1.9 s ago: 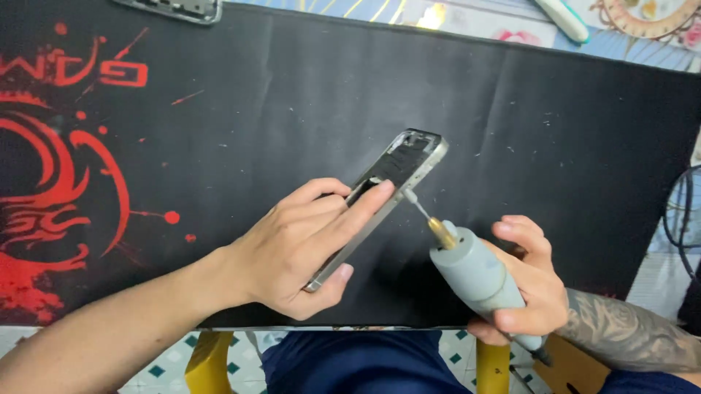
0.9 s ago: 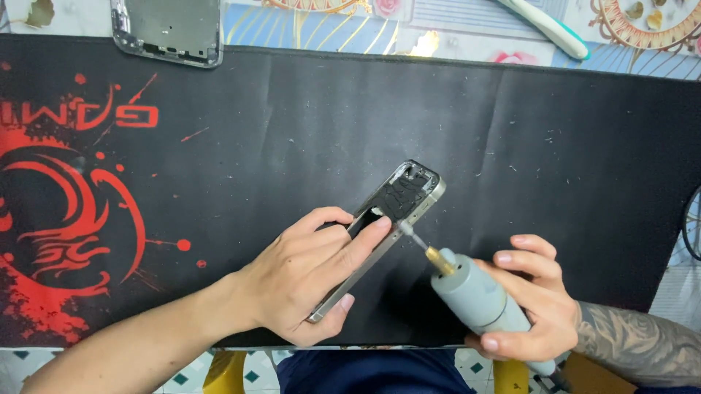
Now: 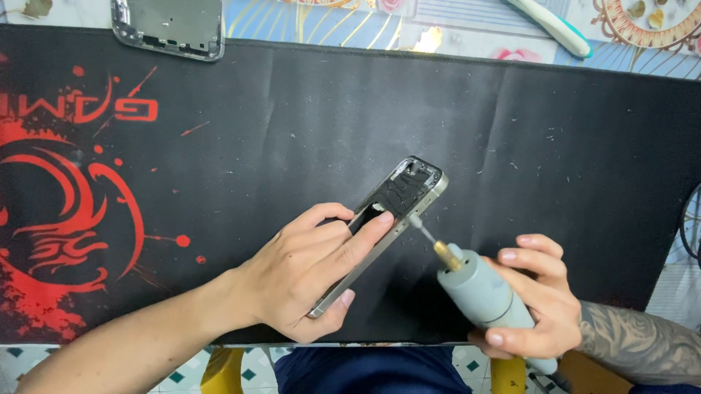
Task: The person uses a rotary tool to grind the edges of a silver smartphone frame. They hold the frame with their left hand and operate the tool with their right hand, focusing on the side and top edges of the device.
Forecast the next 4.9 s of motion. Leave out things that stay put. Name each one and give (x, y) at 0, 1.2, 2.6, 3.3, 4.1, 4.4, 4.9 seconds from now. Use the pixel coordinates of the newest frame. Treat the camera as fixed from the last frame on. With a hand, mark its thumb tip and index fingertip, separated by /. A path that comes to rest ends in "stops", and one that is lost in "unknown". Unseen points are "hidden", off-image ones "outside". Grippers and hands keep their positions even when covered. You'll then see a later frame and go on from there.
right hand: (473, 340)/(489, 329) (466, 333)/(485, 332) (462, 333)/(480, 339) (463, 335)/(483, 336) (466, 330)/(487, 331) (467, 325)/(490, 328) (470, 320)/(492, 326)

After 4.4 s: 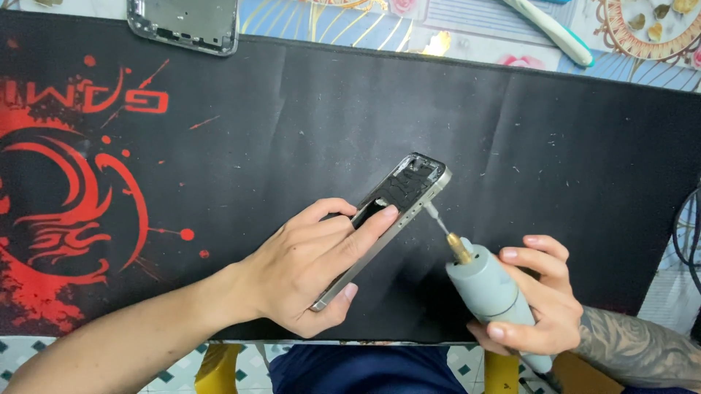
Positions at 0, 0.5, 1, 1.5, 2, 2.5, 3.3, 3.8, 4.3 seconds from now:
right hand: (468, 324)/(492, 325) (471, 318)/(494, 324) (472, 328)/(506, 333) (464, 312)/(488, 323) (466, 312)/(495, 321) (474, 326)/(507, 337) (464, 319)/(494, 323) (474, 319)/(508, 324) (475, 323)/(506, 330)

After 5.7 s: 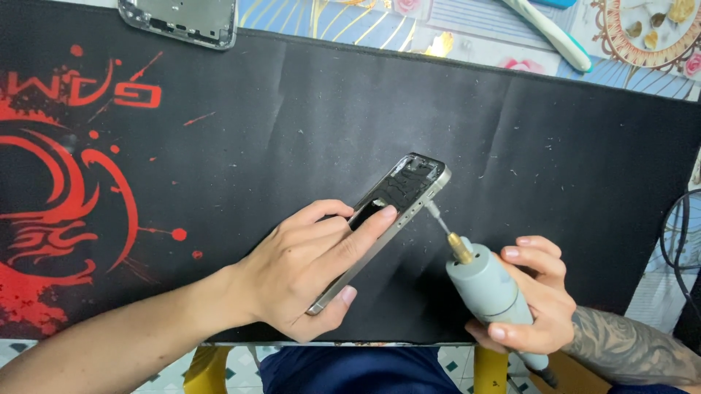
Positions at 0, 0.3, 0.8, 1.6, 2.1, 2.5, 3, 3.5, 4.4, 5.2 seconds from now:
right hand: (466, 324)/(493, 325) (475, 328)/(502, 328) (470, 319)/(497, 320) (478, 316)/(505, 320) (463, 325)/(489, 331) (462, 325)/(490, 333) (481, 336)/(507, 342) (464, 327)/(490, 334) stops

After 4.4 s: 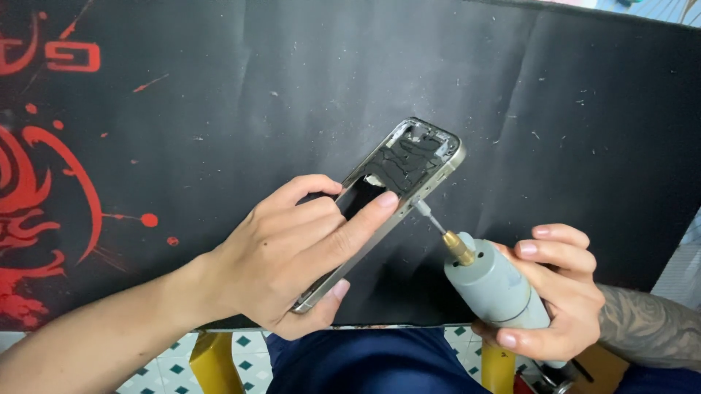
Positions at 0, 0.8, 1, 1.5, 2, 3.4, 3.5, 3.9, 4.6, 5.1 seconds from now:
silver smartphone frame: (378, 211) (377, 211) (377, 209) (374, 213) (374, 214) (384, 212) (387, 209) (397, 202) (413, 203) (411, 204)
grey rotary tool: (498, 290) (496, 289) (498, 290) (496, 295) (494, 295) (542, 271) (565, 258) (500, 293) (505, 289) (496, 293)
left hand: (343, 274)/(386, 210) (343, 272)/(386, 209) (342, 273)/(385, 209) (341, 281)/(386, 214) (343, 281)/(385, 212) (349, 277)/(401, 216) (350, 276)/(401, 213) (367, 270)/(405, 204) (387, 272)/(421, 199) (387, 274)/(417, 200)
right hand: (472, 321)/(502, 330) (471, 318)/(501, 332) (475, 322)/(503, 330) (468, 321)/(497, 335) (467, 325)/(492, 334) (529, 324)/(570, 312) (558, 322)/(603, 294) (491, 333)/(506, 261) (483, 320)/(501, 276) (473, 331)/(488, 286)

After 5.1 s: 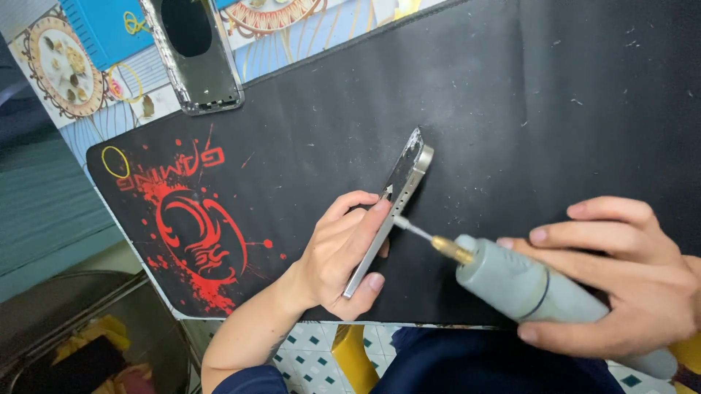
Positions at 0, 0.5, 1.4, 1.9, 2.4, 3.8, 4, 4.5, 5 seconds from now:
grey rotary tool: (531, 289) (538, 284) (543, 285) (540, 297) (529, 274) (551, 268) (543, 275) (550, 275) (538, 266)
right hand: (509, 329)/(515, 281) (520, 320)/(523, 264) (530, 319)/(533, 246) (528, 340)/(527, 268) (510, 317)/(526, 244) (542, 330)/(549, 239) (534, 332)/(538, 244) (543, 341)/(544, 247) (533, 311)/(537, 246)

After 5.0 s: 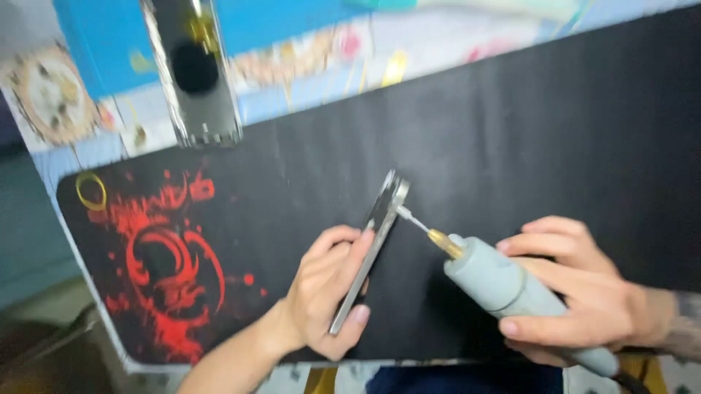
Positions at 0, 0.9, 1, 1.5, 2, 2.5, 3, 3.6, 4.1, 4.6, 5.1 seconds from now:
silver smartphone frame: (372, 246) (359, 251) stops
grey rotary tool: (506, 288) (510, 296) (505, 299) (509, 281) (505, 305) (514, 291) (516, 284) (518, 284) (512, 288) (517, 285) (520, 280)
right hand: (504, 330)/(504, 269) (508, 341)/(505, 269) (500, 346)/(495, 291) (506, 333)/(505, 317) (498, 347)/(494, 309) (510, 340)/(507, 268) (517, 325)/(512, 257) (518, 326)/(515, 258) (505, 332)/(503, 281) (513, 329)/(514, 262) (512, 323)/(513, 285)

